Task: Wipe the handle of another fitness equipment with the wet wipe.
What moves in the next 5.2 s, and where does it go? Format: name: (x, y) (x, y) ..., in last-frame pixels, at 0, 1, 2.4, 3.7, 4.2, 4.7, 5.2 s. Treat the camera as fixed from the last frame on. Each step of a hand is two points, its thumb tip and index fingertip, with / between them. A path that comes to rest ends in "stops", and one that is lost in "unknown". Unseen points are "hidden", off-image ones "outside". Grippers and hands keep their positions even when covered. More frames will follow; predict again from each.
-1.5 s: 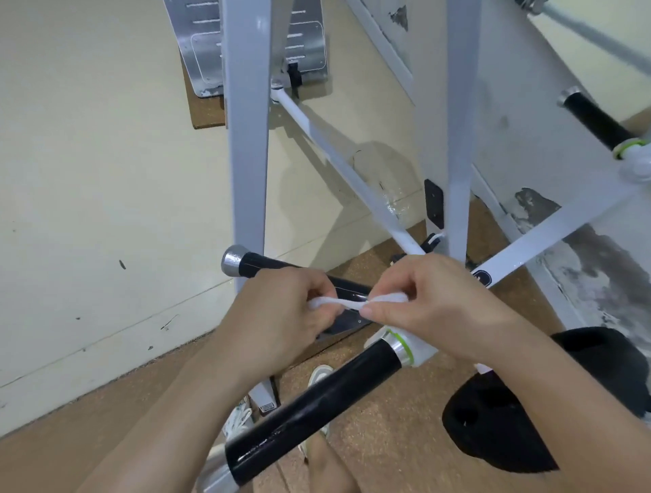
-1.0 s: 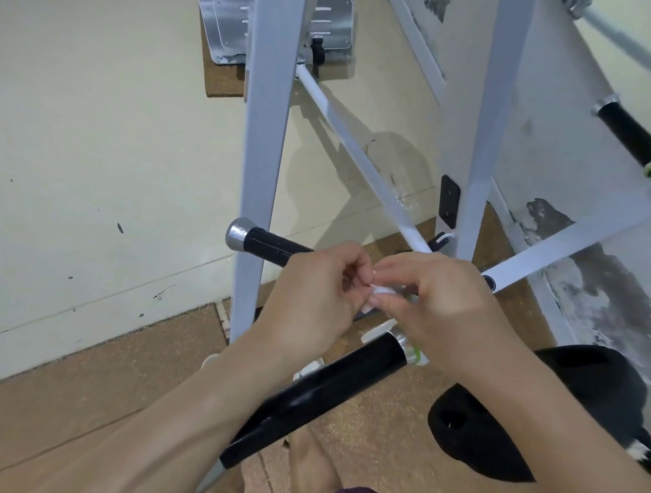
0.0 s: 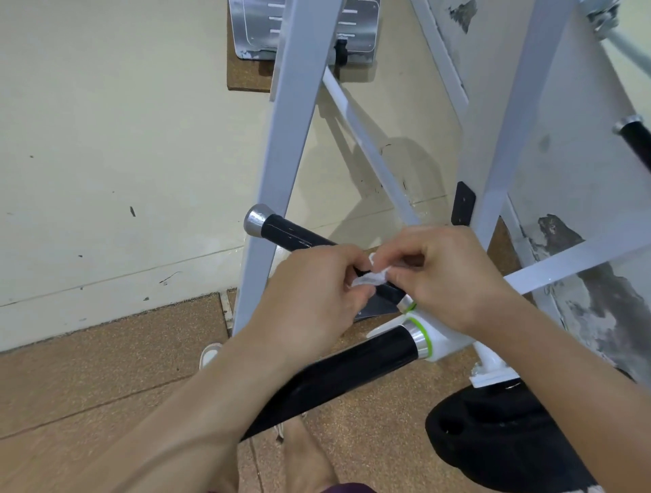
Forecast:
white wet wipe: (371, 276) (364, 268) (314, 227) (347, 268) (288, 268) (277, 253) (273, 235)
left hand: (376, 281)/(378, 268) (361, 269)/(362, 253) (311, 222)/(313, 231) (331, 270)/(341, 264) (253, 257)/(263, 244) (276, 249)/(267, 241) (264, 241)/(266, 237)
right hand: (388, 269)/(373, 265) (377, 264)/(365, 256) (369, 240)/(356, 246) (343, 288)/(337, 271) (291, 261)/(282, 265) (264, 241)/(264, 242) (353, 212)/(342, 221)

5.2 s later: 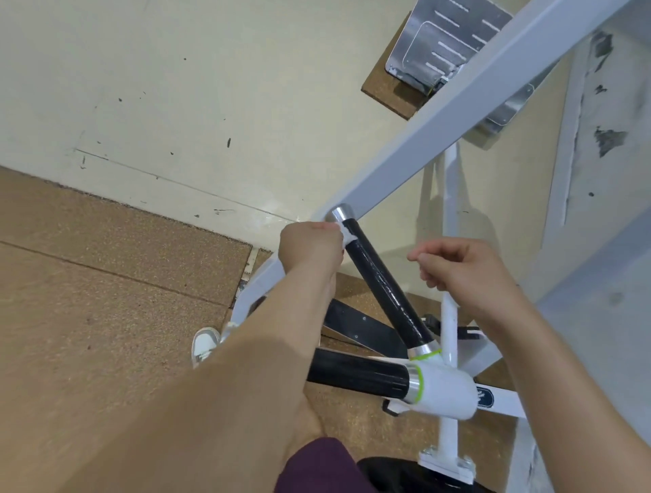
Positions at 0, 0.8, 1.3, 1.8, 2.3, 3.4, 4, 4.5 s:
white wet wipe: (347, 235) (359, 266) (381, 304) (441, 319) (432, 335) (378, 254) (445, 243) outside
left hand: (337, 235)/(342, 234) (358, 277)/(352, 270) (376, 314)/(382, 318) (442, 303)/(443, 306) (376, 253)/(392, 257) (343, 241)/(359, 235) (441, 234)/(435, 259) outside/(511, 491)
right hand: (420, 256)/(408, 258) (412, 281)/(398, 277) (418, 285)/(399, 285) (439, 293)/(421, 285) (412, 315)/(408, 311) (377, 256)/(371, 251) (458, 227)/(462, 236) outside

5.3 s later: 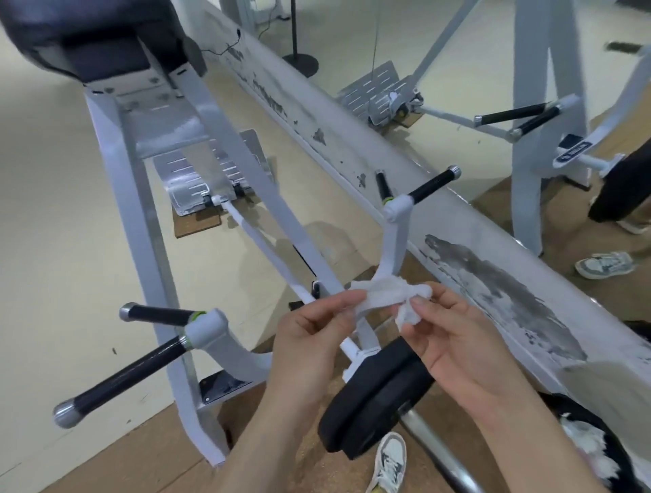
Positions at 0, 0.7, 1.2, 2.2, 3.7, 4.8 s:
white wet wipe: (392, 296) (401, 225) (415, 209) (406, 184) (426, 188) (420, 188)
left hand: (354, 312)/(368, 296) (386, 244)/(397, 219) (414, 214)/(405, 220) (403, 192)/(412, 181) (418, 194)/(420, 186) (422, 186)/(422, 188)
right hand: (411, 300)/(410, 288) (423, 208)/(400, 216) (413, 212)/(422, 209) (409, 185)/(405, 185) (427, 189)/(426, 181) (420, 194)/(422, 190)

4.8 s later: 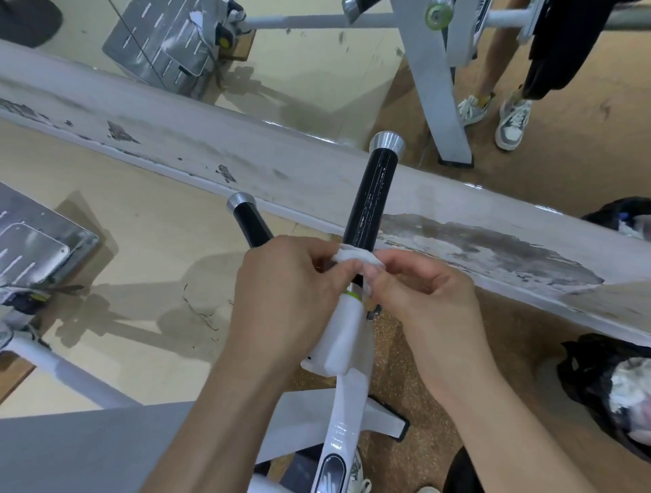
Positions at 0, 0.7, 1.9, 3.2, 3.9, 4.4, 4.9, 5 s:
white wet wipe: (356, 256) (383, 246) (360, 198) (381, 211) (375, 213) (387, 171) (386, 152) (385, 142)
left hand: (360, 251)/(359, 250) (371, 222)/(374, 226) (350, 243)/(362, 226) (373, 246)/(365, 210) (373, 240)/(378, 207) (381, 248)/(364, 216) (384, 227)/(373, 197) (384, 225)/(373, 196)
right hand: (363, 270)/(363, 260) (379, 247)/(381, 235) (371, 191)/(365, 193) (390, 213)/(384, 202) (381, 208)/(366, 197) (387, 167)/(370, 156) (389, 146)/(376, 136) (390, 141)/(376, 130)

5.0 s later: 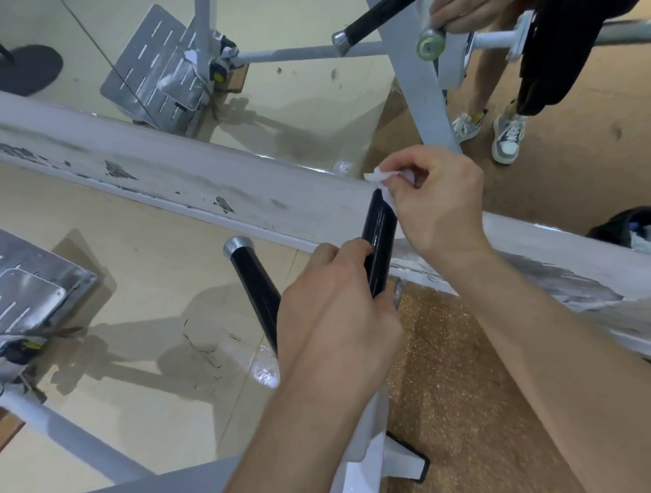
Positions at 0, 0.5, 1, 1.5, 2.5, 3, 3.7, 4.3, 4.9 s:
white wet wipe: (388, 182) (376, 192) (376, 201) (377, 201) (356, 248) (354, 251) hidden hidden (425, 266)
left hand: (394, 278)/(379, 244) (359, 218)/(368, 176) (374, 182)/(377, 183) (375, 193)/(377, 196) (357, 245)/(374, 250) (359, 255)/(360, 279) (348, 271)/(340, 301) (327, 298)/(311, 331) (401, 316)/(403, 263)
right hand: (392, 181)/(377, 171) (377, 190)/(374, 181) (413, 210)/(412, 173) (362, 244)/(392, 171) (370, 254)/(392, 172) (366, 251)/(396, 172) (367, 291)/(376, 223) (379, 304)/(384, 239) (428, 264)/(432, 245)

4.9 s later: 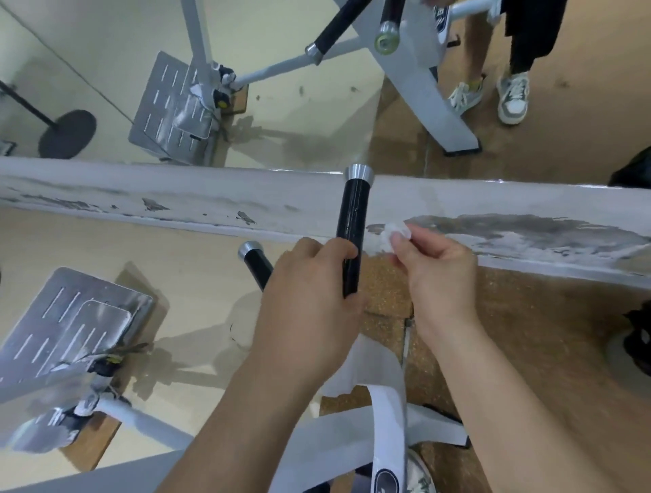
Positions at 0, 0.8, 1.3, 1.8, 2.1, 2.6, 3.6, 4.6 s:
white wet wipe: (390, 238) (372, 209) (371, 243) (362, 277) (365, 266) (355, 346) (291, 411) (229, 366)
left hand: (363, 280)/(359, 238) (352, 299)/(351, 261) (348, 292)/(350, 259) (328, 285)/(341, 262) (322, 290)/(342, 265) (311, 293)/(339, 276) (251, 411)/(264, 410) (205, 372)/(206, 311)
right hand: (391, 236)/(393, 220) (371, 210)/(367, 205) (368, 245)/(367, 240) (359, 274)/(351, 272) (366, 267)/(358, 262) (359, 339)/(340, 333) (257, 323)/(285, 334) (235, 357)/(238, 368)

